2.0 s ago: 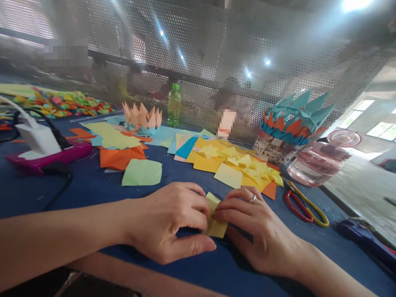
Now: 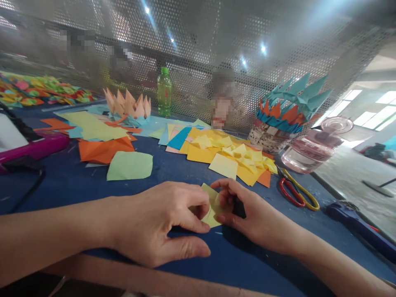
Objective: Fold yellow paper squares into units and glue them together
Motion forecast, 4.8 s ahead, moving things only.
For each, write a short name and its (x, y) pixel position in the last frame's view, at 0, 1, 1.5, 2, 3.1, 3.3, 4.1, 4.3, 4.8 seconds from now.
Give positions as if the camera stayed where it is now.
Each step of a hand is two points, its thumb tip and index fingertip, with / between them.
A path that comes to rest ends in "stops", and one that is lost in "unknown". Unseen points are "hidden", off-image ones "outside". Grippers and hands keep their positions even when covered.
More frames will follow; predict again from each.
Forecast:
pale yellow paper square: (211, 205) (217, 206) (218, 199) (215, 212) (210, 209) (210, 209) (213, 205) (213, 208) (216, 210)
left hand: (207, 252)/(209, 239) (206, 240)/(208, 231) (205, 213)/(210, 216) (204, 232)/(207, 235) (204, 244)/(202, 248) (203, 241)/(208, 243) (208, 255)/(217, 237) (207, 254)/(210, 242) (207, 253)/(201, 251)
right hand: (220, 216)/(213, 191) (249, 214)/(220, 195) (231, 204)/(227, 205) (229, 223)/(217, 225) (216, 215)/(224, 219) (216, 216)/(224, 221) (216, 217)/(223, 219) (217, 221)/(221, 214) (229, 217)/(222, 200)

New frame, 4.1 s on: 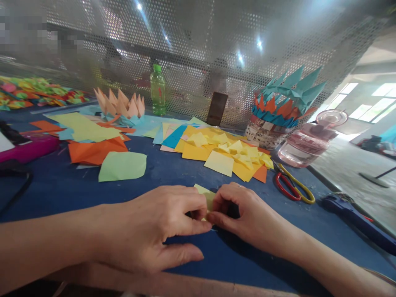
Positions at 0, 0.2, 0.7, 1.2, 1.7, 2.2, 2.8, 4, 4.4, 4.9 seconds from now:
pale yellow paper square: (207, 203) (206, 205) (209, 207) (209, 205) (215, 192) (210, 199) stops
left hand: (200, 253)/(210, 235) (199, 252)/(203, 240) (198, 251)/(193, 249) (201, 251)/(203, 244) (200, 225)/(213, 210) (199, 223)/(206, 220) (200, 227)/(208, 219) (199, 225)/(206, 219) (200, 229)/(208, 220) (200, 236)/(211, 219)
right hand: (210, 214)/(217, 217) (211, 218)/(215, 212) (223, 214)/(216, 198) (236, 204)/(210, 183) (230, 191)/(225, 199) (223, 209)/(215, 217) (212, 203)/(216, 207) stops

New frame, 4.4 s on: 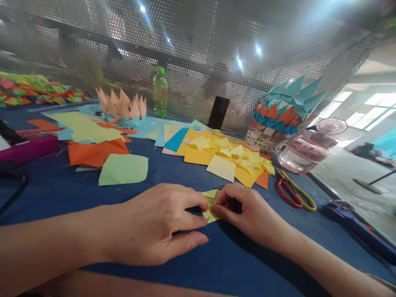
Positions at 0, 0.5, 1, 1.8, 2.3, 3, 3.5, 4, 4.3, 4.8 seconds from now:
pale yellow paper square: (211, 205) (213, 205) (214, 206) (214, 205) (214, 205) (215, 204) (217, 206) (219, 205) (220, 205) (219, 210)
left hand: (207, 239)/(214, 229) (207, 246)/(216, 227) (208, 248)/(218, 229) (207, 244)/(218, 230) (206, 242)/(217, 231) (207, 243)/(220, 226) (208, 241)/(217, 231) (209, 240)/(216, 230) (207, 238)/(215, 230) (204, 233)/(216, 220)
right hand: (215, 208)/(219, 212) (216, 208)/(220, 213) (217, 213)/(216, 199) (216, 207)/(223, 212) (219, 208)/(225, 214) (215, 212)/(223, 213) (229, 213)/(222, 201) (242, 203)/(226, 194) (241, 203)/(223, 189) (233, 210)/(231, 217)

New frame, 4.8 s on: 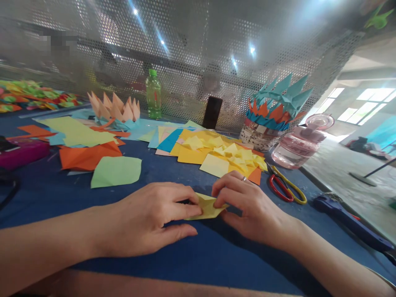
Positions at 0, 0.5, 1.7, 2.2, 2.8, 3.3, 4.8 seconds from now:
pale yellow paper square: (209, 206) (201, 212) (198, 207) (201, 206) (201, 207) (201, 207) (200, 211)
left hand: (193, 228)/(205, 216) (181, 204)/(194, 215) (171, 225)/(186, 236) (175, 221)/(202, 227) (174, 223)/(194, 231) (171, 225)/(189, 236) (170, 224)/(190, 233)
right hand: (223, 206)/(220, 213) (210, 228)/(204, 230) (205, 210)/(209, 216) (204, 210)/(210, 216) (204, 214)/(205, 202) (211, 214)/(204, 201) (209, 218)/(202, 218)

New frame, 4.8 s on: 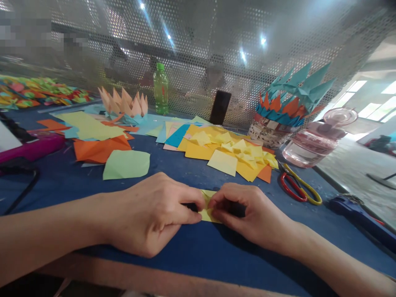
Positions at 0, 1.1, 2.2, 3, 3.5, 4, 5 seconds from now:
left hand: (179, 217)/(198, 227) (181, 214)/(213, 219) (184, 219)/(201, 227) (184, 218)/(206, 224) (181, 219)/(203, 227) (184, 212)/(207, 215) (183, 215)/(211, 219)
right hand: (218, 213)/(210, 213) (223, 215)/(216, 228) (231, 217)/(223, 232) (232, 219)/(221, 232) (239, 205)/(214, 206) (223, 210)/(219, 213) (224, 214)/(217, 223)

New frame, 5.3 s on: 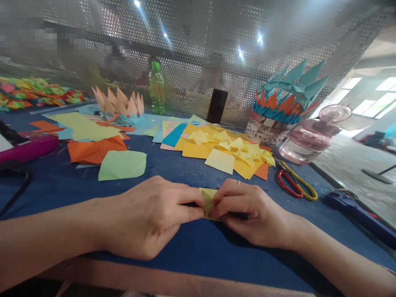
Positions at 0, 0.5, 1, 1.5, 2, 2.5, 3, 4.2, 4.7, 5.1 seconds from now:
left hand: (181, 216)/(209, 221) (183, 215)/(210, 220) (181, 216)/(208, 219) (182, 217)/(207, 223) (183, 221)/(202, 224) (181, 221)/(200, 226) (183, 221)/(201, 225) (181, 215)/(209, 214) (182, 218)/(205, 221) (183, 216)/(202, 220)
right hand: (222, 213)/(215, 225) (225, 215)/(220, 228) (226, 216)/(221, 229) (226, 217)/(220, 228) (232, 218)/(216, 228) (231, 214)/(224, 229) (231, 220)/(220, 228) (220, 210)/(216, 212) (222, 208)/(214, 210) (218, 208)/(210, 210)

